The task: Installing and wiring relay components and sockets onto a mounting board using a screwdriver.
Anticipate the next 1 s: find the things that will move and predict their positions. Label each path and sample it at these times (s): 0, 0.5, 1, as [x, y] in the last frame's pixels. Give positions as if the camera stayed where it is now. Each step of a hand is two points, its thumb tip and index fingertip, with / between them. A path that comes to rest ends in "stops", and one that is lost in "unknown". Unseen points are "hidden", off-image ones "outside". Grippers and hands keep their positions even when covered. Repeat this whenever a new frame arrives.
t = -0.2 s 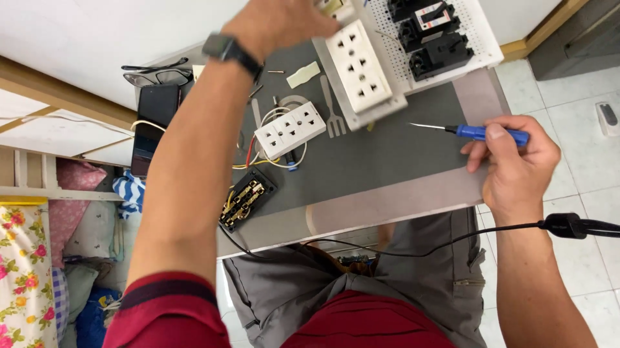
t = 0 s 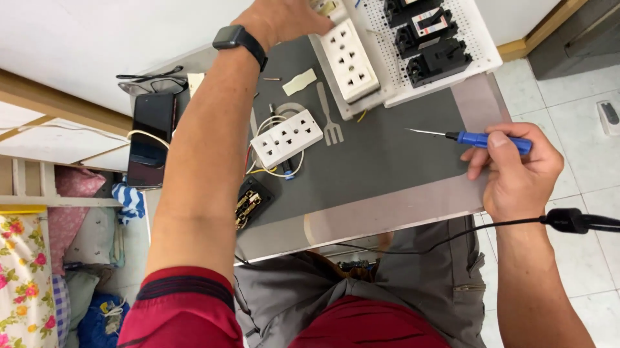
mounting board with white triple socket: [347, 58] [332, 63] [333, 59]
left hand: [321, 24]/[302, 15] [310, 28]/[296, 22] [291, 83]/[282, 84]

